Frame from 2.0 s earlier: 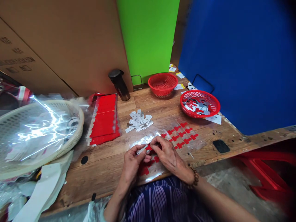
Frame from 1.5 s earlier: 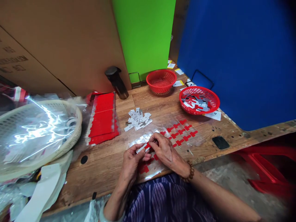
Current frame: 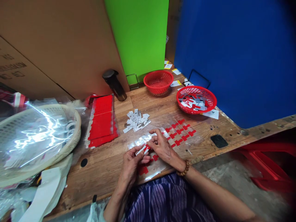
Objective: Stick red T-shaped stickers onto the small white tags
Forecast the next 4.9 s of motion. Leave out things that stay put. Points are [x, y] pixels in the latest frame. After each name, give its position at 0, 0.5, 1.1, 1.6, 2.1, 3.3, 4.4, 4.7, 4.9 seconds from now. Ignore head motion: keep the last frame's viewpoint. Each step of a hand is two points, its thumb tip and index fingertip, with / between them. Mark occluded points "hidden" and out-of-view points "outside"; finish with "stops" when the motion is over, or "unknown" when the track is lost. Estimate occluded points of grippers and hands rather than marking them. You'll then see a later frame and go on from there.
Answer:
small white tag: [142, 150] [141, 151] [141, 150] [187, 98] hidden hidden hidden hidden hidden
red T-shaped sticker: [147, 149] hidden hidden [187, 103] hidden hidden hidden hidden hidden
small white tag: hidden hidden hidden hidden hidden [141, 147] [127, 141] stops
left hand: [146, 151]/[144, 147] [147, 150]/[145, 146] [147, 150]/[146, 148] [146, 147]/[145, 145] [146, 145]/[147, 143] [143, 147]/[143, 146] [128, 141]/[126, 140] stops
right hand: [150, 142]/[149, 136] [147, 148]/[147, 148] [147, 145]/[148, 149] [184, 110]/[184, 109] [144, 126]/[140, 123] [147, 147]/[144, 142] [140, 150]/[139, 153] stops

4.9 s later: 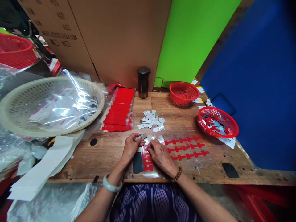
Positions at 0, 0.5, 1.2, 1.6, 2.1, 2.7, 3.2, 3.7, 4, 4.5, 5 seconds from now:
small white tag: [142, 137] [142, 138] [143, 138] [152, 148] [157, 153] [158, 153] [159, 153] [155, 151] stops
red T-shaped sticker: [146, 149] [146, 150] [147, 155] [161, 150] [162, 154] [162, 154] [161, 153] stops
left hand: [143, 137]/[141, 136] [144, 138]/[142, 137] [143, 139]/[142, 137] [153, 150]/[153, 145] [158, 155]/[158, 149] [158, 155]/[159, 150] [159, 151]/[159, 149] [161, 153]/[157, 148] stops
right hand: [151, 148]/[149, 150] [151, 149]/[148, 151] [153, 155]/[153, 158] [166, 149]/[168, 152] [166, 153]/[168, 155] [166, 153]/[168, 156] [166, 153]/[167, 155] [166, 153]/[166, 156] [166, 153]/[166, 156] [167, 151]/[166, 153] [165, 150]/[164, 152]

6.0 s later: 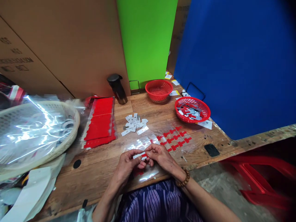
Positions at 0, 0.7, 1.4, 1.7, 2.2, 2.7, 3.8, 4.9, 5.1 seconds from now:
small white tag: [140, 155] [149, 148] hidden hidden hidden hidden hidden hidden hidden
red T-shaped sticker: [144, 158] [156, 149] hidden hidden hidden hidden hidden hidden hidden
small white tag: hidden hidden hidden hidden hidden [139, 145] [132, 147] [132, 145] [133, 144]
left hand: [145, 156]/[143, 152] [144, 152]/[143, 148] [151, 160]/[154, 152] [153, 159]/[157, 150] [141, 155]/[144, 149] [138, 145]/[141, 146] [133, 148]/[132, 148] [134, 145]/[132, 143] [134, 145]/[132, 143]
right hand: [146, 153]/[146, 153] [158, 145]/[160, 147] [155, 138]/[153, 136] [148, 131]/[144, 128] [146, 123]/[144, 124] [144, 145]/[142, 149] [151, 152]/[149, 150] [143, 155]/[140, 156] [143, 155]/[139, 158]

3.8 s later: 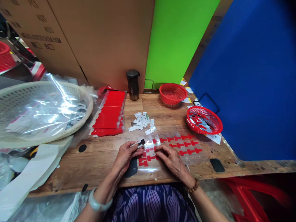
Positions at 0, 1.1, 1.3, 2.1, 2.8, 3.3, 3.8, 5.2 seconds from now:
small white tag: [138, 144] [138, 142] [138, 141] [139, 144] [151, 155] [151, 155] [150, 155] [148, 153]
red T-shaped sticker: hidden [142, 152] [142, 152] [145, 158] [155, 156] stops
left hand: [139, 145]/[138, 144] [140, 142]/[137, 140] [140, 142]/[138, 140] [142, 145]/[140, 142] [155, 160]/[153, 151] [156, 160]/[154, 151] [155, 159]/[154, 151] [154, 156]/[151, 151]
right hand: [157, 153]/[155, 151] [148, 154]/[145, 155] [148, 154]/[144, 156] [150, 158]/[151, 159] [161, 155]/[161, 157] [161, 155]/[160, 156] [160, 154]/[160, 156] [160, 153]/[158, 154]

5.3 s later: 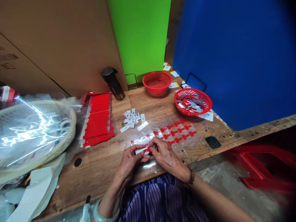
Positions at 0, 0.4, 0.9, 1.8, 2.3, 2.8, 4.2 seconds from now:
small white tag: [142, 150] [141, 151] [140, 149] [148, 145] hidden hidden hidden
red T-shaped sticker: [148, 150] [147, 149] [147, 147] [153, 145] hidden hidden hidden
left hand: [147, 151]/[145, 147] [146, 151]/[144, 147] [145, 151]/[142, 146] [145, 146]/[144, 143] [142, 146]/[140, 142] [141, 146]/[140, 143] [141, 148]/[138, 143]
right hand: [153, 147]/[151, 149] [152, 147]/[150, 149] [154, 141]/[151, 140] [155, 140]/[157, 143] [165, 122]/[166, 120] [147, 127]/[142, 124] [187, 104]/[189, 103]

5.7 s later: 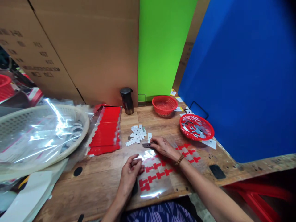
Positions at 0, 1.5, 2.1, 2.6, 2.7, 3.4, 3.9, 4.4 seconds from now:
small white tag: [147, 145] [135, 157] [142, 164] [142, 164] [142, 164] [142, 164] [147, 169] [149, 171]
red T-shaped sticker: [145, 187] [145, 187] [142, 190] [144, 191] [143, 191] [148, 197] [153, 177] [153, 171]
left hand: [143, 161]/[139, 156] [134, 159]/[132, 158] [143, 165]/[140, 163] [143, 165]/[140, 162] [144, 165]/[140, 163] [143, 165]/[141, 162] [144, 169]/[145, 165] [148, 170]/[149, 167]
right hand: [152, 145]/[151, 147] [153, 172]/[151, 173] [150, 189]/[148, 190] [151, 190]/[147, 191] [150, 190]/[148, 192] [154, 195]/[156, 199] [158, 174]/[160, 176] [158, 170]/[159, 172]

